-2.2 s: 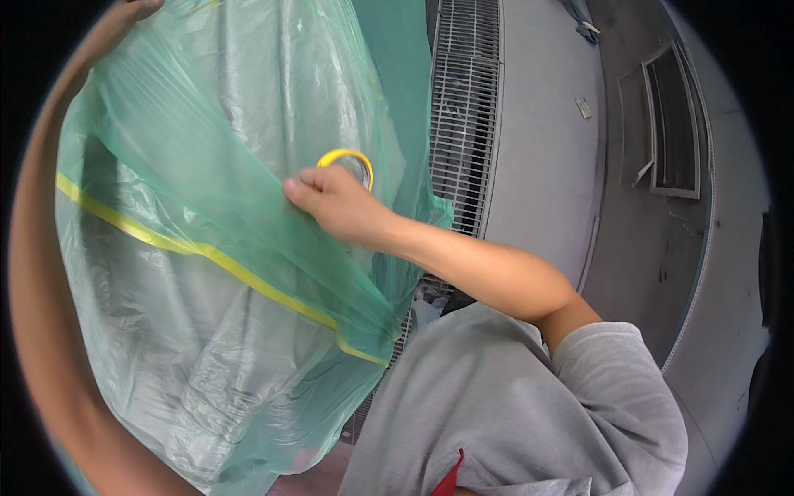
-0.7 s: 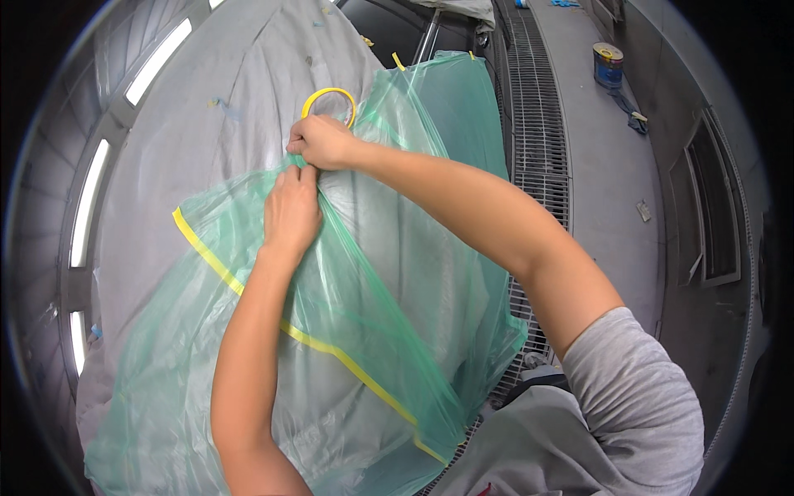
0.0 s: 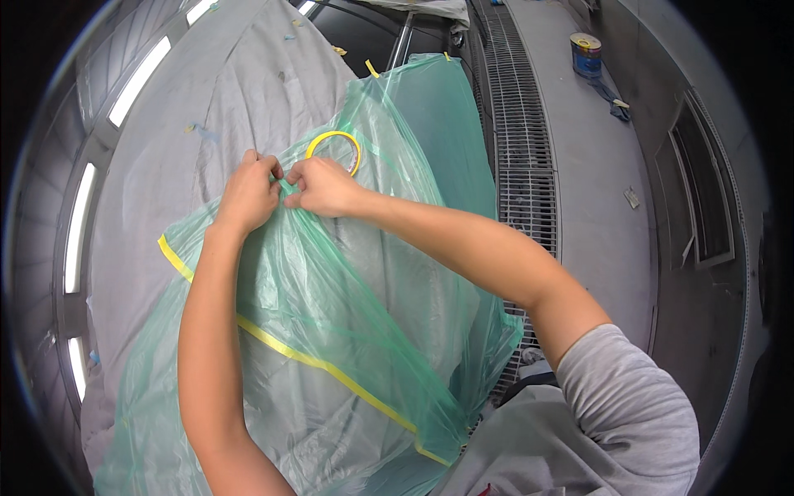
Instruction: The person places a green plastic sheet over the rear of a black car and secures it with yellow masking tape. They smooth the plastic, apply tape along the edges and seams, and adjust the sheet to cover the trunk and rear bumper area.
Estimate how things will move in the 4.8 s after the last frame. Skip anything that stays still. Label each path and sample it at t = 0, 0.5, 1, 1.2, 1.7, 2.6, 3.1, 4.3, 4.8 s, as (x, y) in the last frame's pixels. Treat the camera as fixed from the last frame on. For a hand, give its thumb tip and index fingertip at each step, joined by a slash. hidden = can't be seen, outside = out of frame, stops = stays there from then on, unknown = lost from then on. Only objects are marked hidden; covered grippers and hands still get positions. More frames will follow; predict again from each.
yellow masking tape roll: (334, 155) (307, 140) (328, 125) (305, 183) (296, 195) (381, 271) (378, 277) (481, 394) (471, 400)
green plastic sheet: (323, 310) (319, 314) (321, 317) (324, 318) (307, 324) (314, 323) (319, 327) (362, 389) (362, 389)
left hand: (270, 184)/(275, 173) (311, 230)/(309, 226) (277, 190)/(267, 183) (273, 187)/(272, 182) (282, 197)/(278, 188) (261, 155)/(253, 153) (258, 154)/(240, 145) unknown
right hand: (294, 201)/(297, 187) (263, 175)/(268, 179) (294, 154)/(291, 119) (306, 202)/(303, 149) (288, 219)/(291, 173) (363, 302)/(356, 250) (358, 309)/(352, 263) (470, 405)/(464, 379) (456, 415)/(451, 388)

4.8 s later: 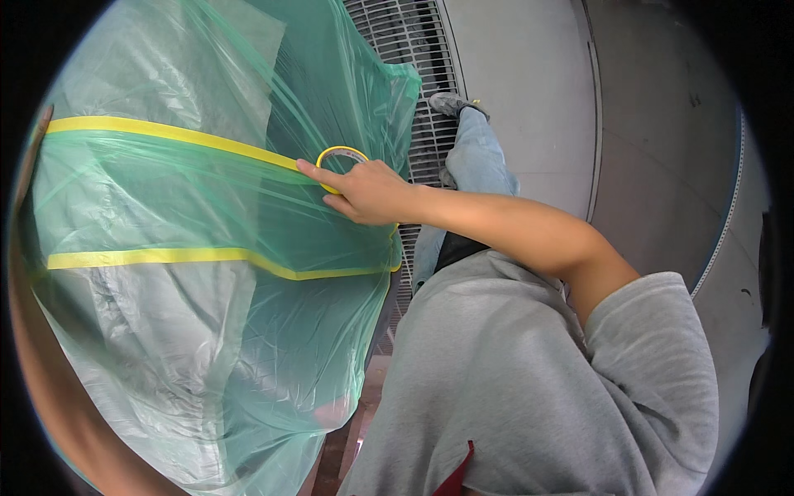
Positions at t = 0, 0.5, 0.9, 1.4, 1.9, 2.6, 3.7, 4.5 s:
yellow masking tape roll: (342, 167) (337, 162) (327, 164) (413, 196) (397, 209) (410, 218) (448, 170) (414, 223)
right hand: (331, 201)/(301, 163) (333, 196)/(293, 164) (329, 182)/(316, 157) (399, 200)/(404, 211) (381, 204)/(388, 214) (381, 212)/(382, 206) (442, 207)/(443, 204) (416, 230)/(407, 218)

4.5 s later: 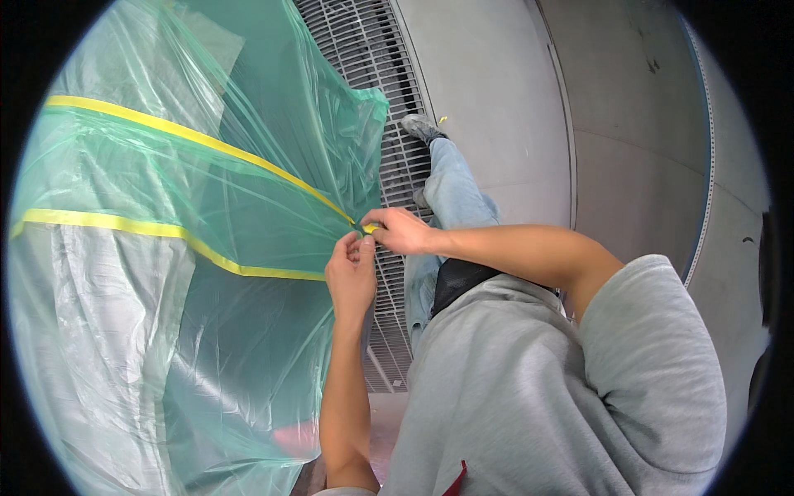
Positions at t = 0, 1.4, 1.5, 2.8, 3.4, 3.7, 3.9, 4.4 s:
yellow masking tape roll: (372, 228) hidden hidden (263, 178) (212, 111) (268, 83) (290, 58) (262, 72)
green plastic sheet: (186, 236) (186, 236) (186, 236) (186, 236) (186, 236) (186, 236) (112, 250) (122, 291)
left hand: (371, 239)/(358, 235) (334, 221)/(329, 196) (338, 233)/(330, 201) (248, 176)/(249, 180) unknown
right hand: (374, 235)/(365, 224) (331, 208)/(347, 225) (332, 208)/(346, 222) (264, 188)/(243, 164) (180, 104)/(187, 114) (236, 78)/(242, 83) (262, 49)/(266, 51) (235, 68)/(240, 70)

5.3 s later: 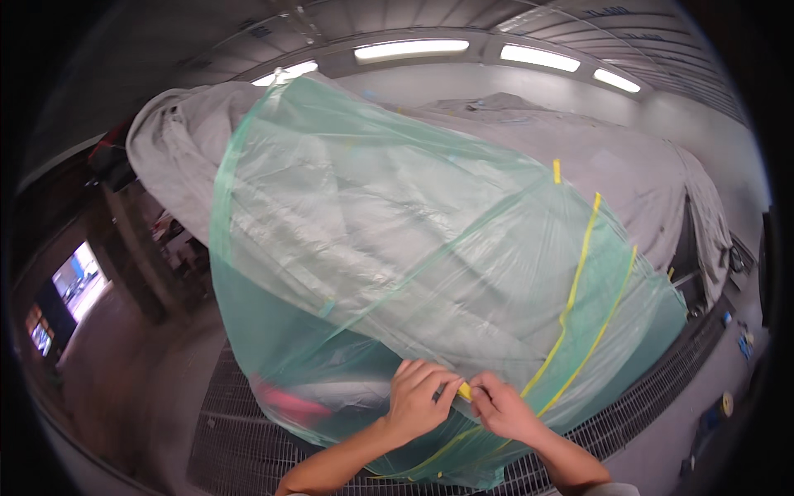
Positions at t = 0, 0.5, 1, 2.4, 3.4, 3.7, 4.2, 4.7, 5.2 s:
yellow masking tape roll: (466, 392) (461, 332) (495, 107) hidden (318, 475) (347, 453) (358, 448) (361, 451) (345, 484)
green plastic sheet: (428, 279) (428, 279) (411, 277) (400, 336) (342, 369) stops
left hand: (461, 381)/(455, 380) (398, 338)/(397, 330) (363, 373)/(358, 367) (320, 452)/(308, 448) (315, 461)/(316, 464) (299, 426)/(299, 427) (294, 417)/(285, 423) (337, 427)/(329, 433) (328, 465)/(328, 470)
right hand: (476, 386)/(474, 386) (408, 349)/(414, 343) (452, 130)/(462, 127) (439, 136)/(432, 119) (312, 477)/(323, 466) (334, 444)/(344, 446) (344, 428)/(353, 434) (360, 428)/(361, 436) (338, 483)/(350, 471)

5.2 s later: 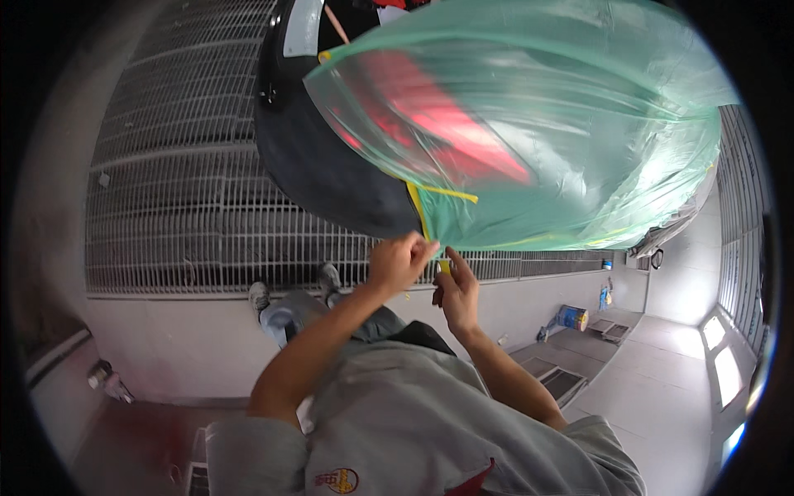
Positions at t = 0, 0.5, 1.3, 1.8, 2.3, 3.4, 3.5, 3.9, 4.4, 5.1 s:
yellow masking tape roll: (444, 272) (345, 294) (390, 318) (397, 259) (398, 261) (403, 255) (403, 255) (403, 254) (414, 256) (419, 258)
left hand: (435, 246)/(420, 250) (344, 279)/(339, 278) (386, 302)/(381, 302) (393, 220)/(388, 220) (405, 157)/(395, 145) (417, 154)/(406, 145) (410, 143)/(393, 134) (411, 146)/(395, 129) (413, 155)/(401, 139) (417, 179)/(415, 168)
right hand: (440, 271)/(444, 251) (335, 294)/(354, 270) (384, 318)/(393, 298) (395, 253)/(398, 237) (394, 246)/(392, 246) (406, 234)/(402, 240) (406, 234)/(402, 240) (408, 231)/(404, 237) (423, 232)/(417, 239) (427, 233)/(423, 245)

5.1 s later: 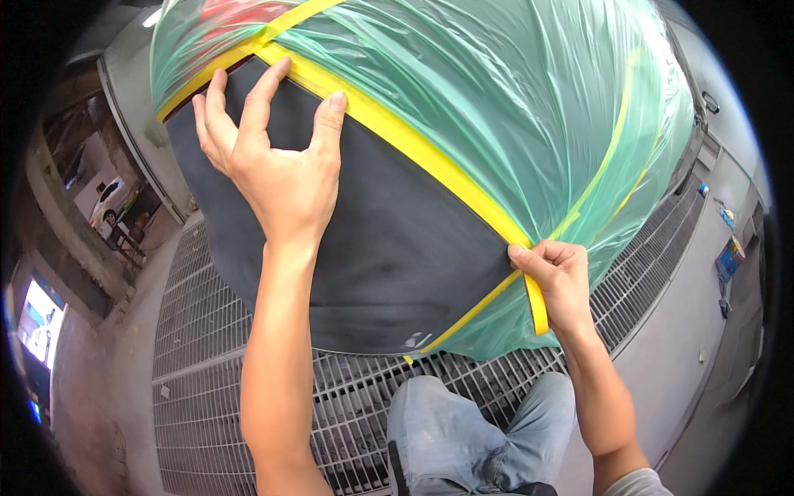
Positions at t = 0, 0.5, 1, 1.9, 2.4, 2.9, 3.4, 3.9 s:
yellow masking tape roll: (536, 305) (534, 314) (535, 323) (541, 307) (540, 312) (535, 312) (542, 305) (544, 304)
left hand: (340, 102)/(292, 66) (338, 100)/(285, 67) (346, 95)/(282, 65) (405, 137)/(312, 71) (415, 138)/(313, 75) (417, 144)/(315, 78) (436, 161)/(329, 89) unknown
right hand: (511, 248)/(525, 277) (509, 259)/(527, 289) (511, 274)/(528, 300) (517, 251)/(531, 279) (512, 255)/(530, 284) (510, 259)/(525, 286) (517, 251)/(534, 281) (517, 248)/(536, 277)

